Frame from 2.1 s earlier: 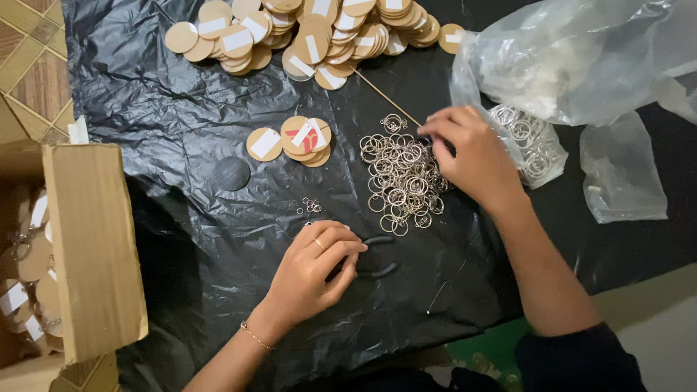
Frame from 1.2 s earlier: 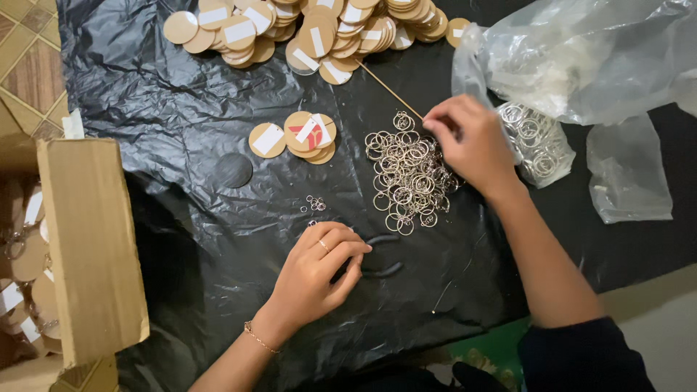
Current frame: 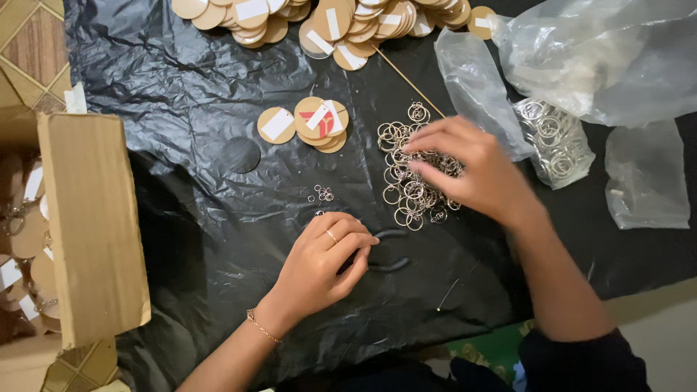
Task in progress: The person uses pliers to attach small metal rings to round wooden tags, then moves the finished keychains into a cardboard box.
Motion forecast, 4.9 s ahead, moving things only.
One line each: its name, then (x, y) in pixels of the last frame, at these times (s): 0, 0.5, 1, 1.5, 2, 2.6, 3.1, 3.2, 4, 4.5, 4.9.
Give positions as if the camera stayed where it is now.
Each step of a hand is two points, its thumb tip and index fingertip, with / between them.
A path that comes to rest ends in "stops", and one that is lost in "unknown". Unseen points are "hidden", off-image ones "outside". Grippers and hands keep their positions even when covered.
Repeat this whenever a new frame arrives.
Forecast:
metal key ring with short chain: hidden hidden hidden hidden hidden hidden hidden hidden (369, 204) (355, 241) (353, 218)
bunch of metal key rings: (414, 174) (410, 168) (417, 167) (424, 162) (423, 162) (419, 164) (422, 164) (422, 165) (411, 157) stops
left hand: (367, 248)/(372, 248) (366, 243)/(372, 242) (365, 245)/(373, 242) (366, 246)/(372, 241) (365, 246)/(371, 243) (367, 246)/(373, 243) (367, 248)/(373, 246) (367, 248)/(372, 247) (361, 232)/(362, 203) (347, 235)/(345, 231) (336, 223)/(340, 224)
right hand: (412, 167)/(405, 154) (396, 195)/(385, 182) (410, 188)/(410, 138) (437, 149)/(429, 135) (452, 135)/(437, 125) (435, 151)/(417, 133) (442, 164)/(437, 146) (446, 156)/(440, 145) (374, 192)/(374, 181) (353, 232)/(356, 236) (370, 209)/(373, 203)

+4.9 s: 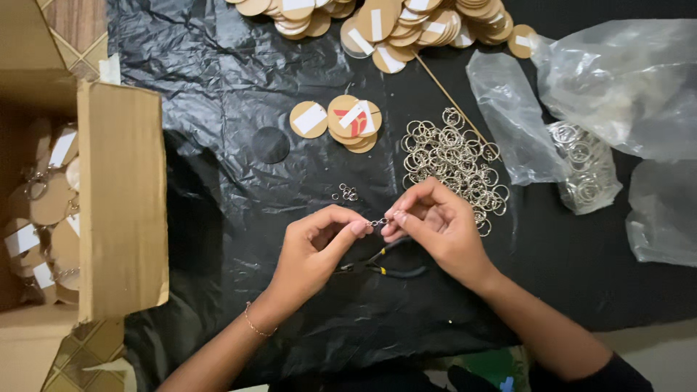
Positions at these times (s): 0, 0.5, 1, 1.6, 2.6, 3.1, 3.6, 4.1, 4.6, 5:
black-handled pliers: (383, 261) (383, 261) (383, 261) (383, 261) (383, 261) (383, 261) (383, 261) (396, 260) (410, 217) (406, 202)
metal key ring with short chain: (381, 222) (380, 238) (375, 218) (376, 212) (374, 215) (375, 216) (348, 196) (339, 190) (333, 190) hidden
small metal jump ring: hidden hidden hidden hidden (373, 214) (374, 215) hidden hidden hidden (348, 205)
left hand: (364, 225)/(368, 227) (365, 231)/(366, 233) (342, 196)/(349, 188) (356, 205)/(356, 207) (368, 217)/(374, 211) (367, 219)/(376, 211) (345, 197)/(348, 192) (332, 188)/(336, 191) (326, 188)/(327, 184) (343, 205)/(343, 203)
right hand: (399, 214)/(402, 209) (368, 253)/(370, 227) (381, 219)/(378, 216) (383, 213)/(379, 210) (382, 214)/(378, 213) (383, 214)/(379, 215) (379, 280)/(392, 248) (407, 281)/(423, 269) (403, 235)/(379, 244) (393, 221)/(411, 224)

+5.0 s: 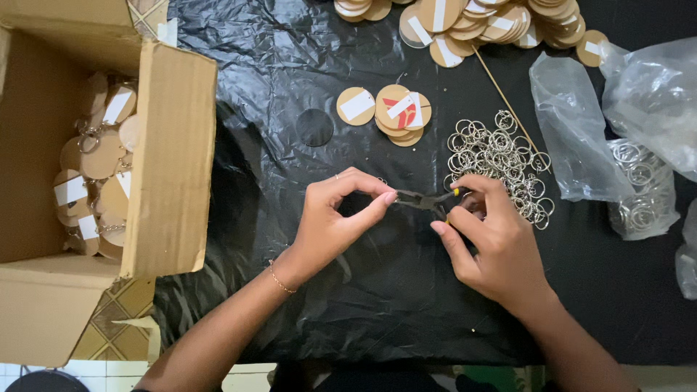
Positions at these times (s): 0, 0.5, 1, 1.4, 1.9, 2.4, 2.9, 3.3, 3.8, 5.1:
black-handled pliers: (444, 203) (447, 204) (447, 202) (447, 202) (449, 202) (445, 202) (446, 202) (446, 202) (455, 198) (438, 222)
round wooden tag with red marking: (395, 106) (395, 106) (395, 106) (395, 106) (395, 106) (395, 106) (395, 106) (395, 106) (395, 106) (374, 195)
left hand: (390, 197)/(392, 194) (391, 193)/(392, 190) (389, 193)/(389, 191) (389, 192)/(393, 195) (388, 197)/(392, 200) (388, 196)/(390, 199) (392, 196)/(394, 199) (390, 197)/(391, 199) (385, 164)/(374, 171) (373, 193)/(387, 159)
right hand: (437, 220)/(455, 226) (444, 213)/(461, 225) (446, 211)/(458, 226) (444, 210)/(460, 227) (447, 203)/(467, 224) (440, 210)/(454, 222) (445, 212)/(454, 222) (446, 211)/(455, 221) (453, 205)/(467, 225) (444, 218)/(462, 251)

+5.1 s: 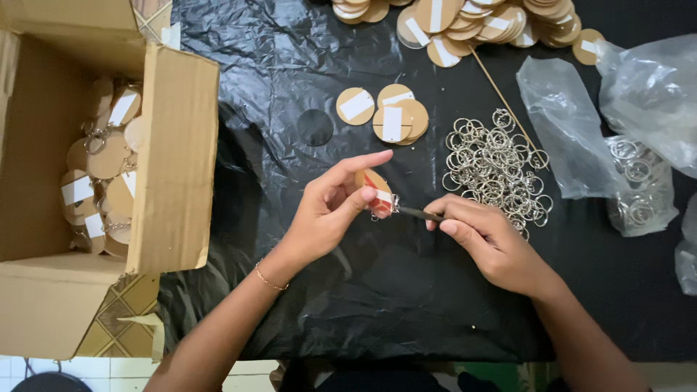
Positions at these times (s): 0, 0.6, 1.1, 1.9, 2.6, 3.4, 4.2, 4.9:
black-handled pliers: (438, 218) (428, 222) (428, 215) (429, 205) (427, 205) (426, 211) (427, 214) (452, 189)
round wooden tag with red marking: (375, 192) (379, 204) (379, 201) (351, 204) (349, 203) (366, 189) (371, 189) (337, 181)
metal key ring with short chain: (394, 205) (393, 224) (393, 207) hidden hidden (392, 199) (391, 200) (389, 247)
left hand: (373, 190)/(386, 156) (378, 200)/(393, 177) (376, 197)/(389, 181) (384, 198)/(385, 201) (382, 196)/(383, 201) (366, 188)/(371, 172) (366, 186)/(376, 185) (344, 174)/(346, 165)
right hand: (443, 213)/(461, 245) (434, 222)/(463, 252) (438, 219)/(466, 254) (438, 214)/(457, 239) (437, 213)/(455, 237) (440, 214)/(466, 251) (434, 213)/(444, 251) (458, 194)/(465, 218)

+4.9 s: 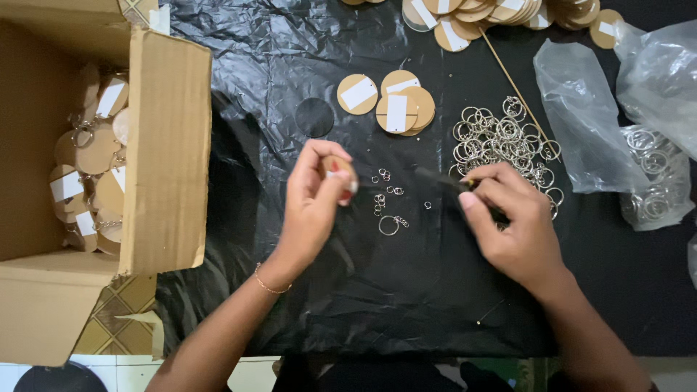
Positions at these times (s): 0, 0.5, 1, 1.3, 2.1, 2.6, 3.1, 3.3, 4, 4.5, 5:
black-handled pliers: (463, 187) (437, 229) (437, 241) stops
round wooden tag with red marking: (339, 176) (355, 175) (378, 186) (383, 191) (406, 209) (411, 214) (410, 223) (408, 222) (387, 197) stops
metal key ring with short chain: (391, 225) (391, 225) (391, 225) (391, 225) (391, 225) (391, 225) (391, 225) (391, 225) (391, 225) (391, 225) (400, 278)
small metal jump ring: (427, 205) (427, 205) (425, 203) (422, 209) (428, 222) (428, 224) hidden hidden hidden (406, 197) (410, 197)
left hand: (346, 170)/(348, 160) (355, 162)/(353, 152) (390, 192)/(382, 161) (395, 196)/(392, 171) (417, 220)/(422, 198) (415, 221)/(427, 206) (423, 230)/(423, 219) (419, 226)/(422, 222) (398, 207)/(402, 202) (401, 204)/(402, 199) (404, 203)/(408, 198)
right hand: (466, 190)/(473, 215) (438, 239)/(451, 241) (441, 207)/(438, 211) (443, 212)/(436, 214) (433, 220)/(433, 224) (431, 222)/(430, 226) (434, 226)/(429, 231) (431, 230)/(429, 228) (427, 219)/(423, 216) (399, 249)/(395, 250) (406, 255)/(402, 263)

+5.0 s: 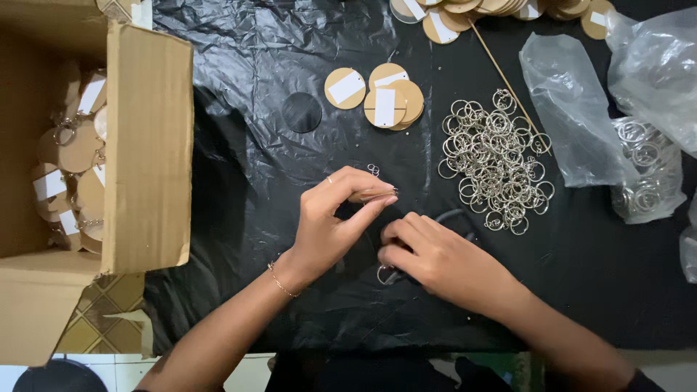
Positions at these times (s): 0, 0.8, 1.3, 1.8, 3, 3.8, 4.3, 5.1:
round wooden tag with red marking: (375, 195) (375, 198) (373, 199) (378, 207) (384, 218) (366, 213) (371, 217) (371, 224)
long empty clear plastic bag: (570, 112) (570, 112) (570, 112) (570, 112) (570, 112) (462, 197) (619, 180) outside
metal key ring with short chain: (387, 273) (385, 290) (373, 290) (410, 217) (406, 217) (394, 229) (424, 251) (424, 271)
small metal jump ring: (396, 192) (398, 196) (400, 201) (402, 206) (409, 214) hidden hidden hidden
left hand: (391, 197)/(393, 192) (391, 203)/(394, 196) (389, 202)/(388, 200) (394, 210)/(396, 203) (400, 219)/(404, 213) (388, 211)/(389, 205) (392, 217)/(390, 212) (392, 222)/(392, 220)
right hand: (394, 250)/(391, 258) (383, 293)/(390, 272) (383, 294)/(386, 290) (425, 222)/(425, 213) (420, 219)/(420, 212) (471, 192)/(475, 171) unknown

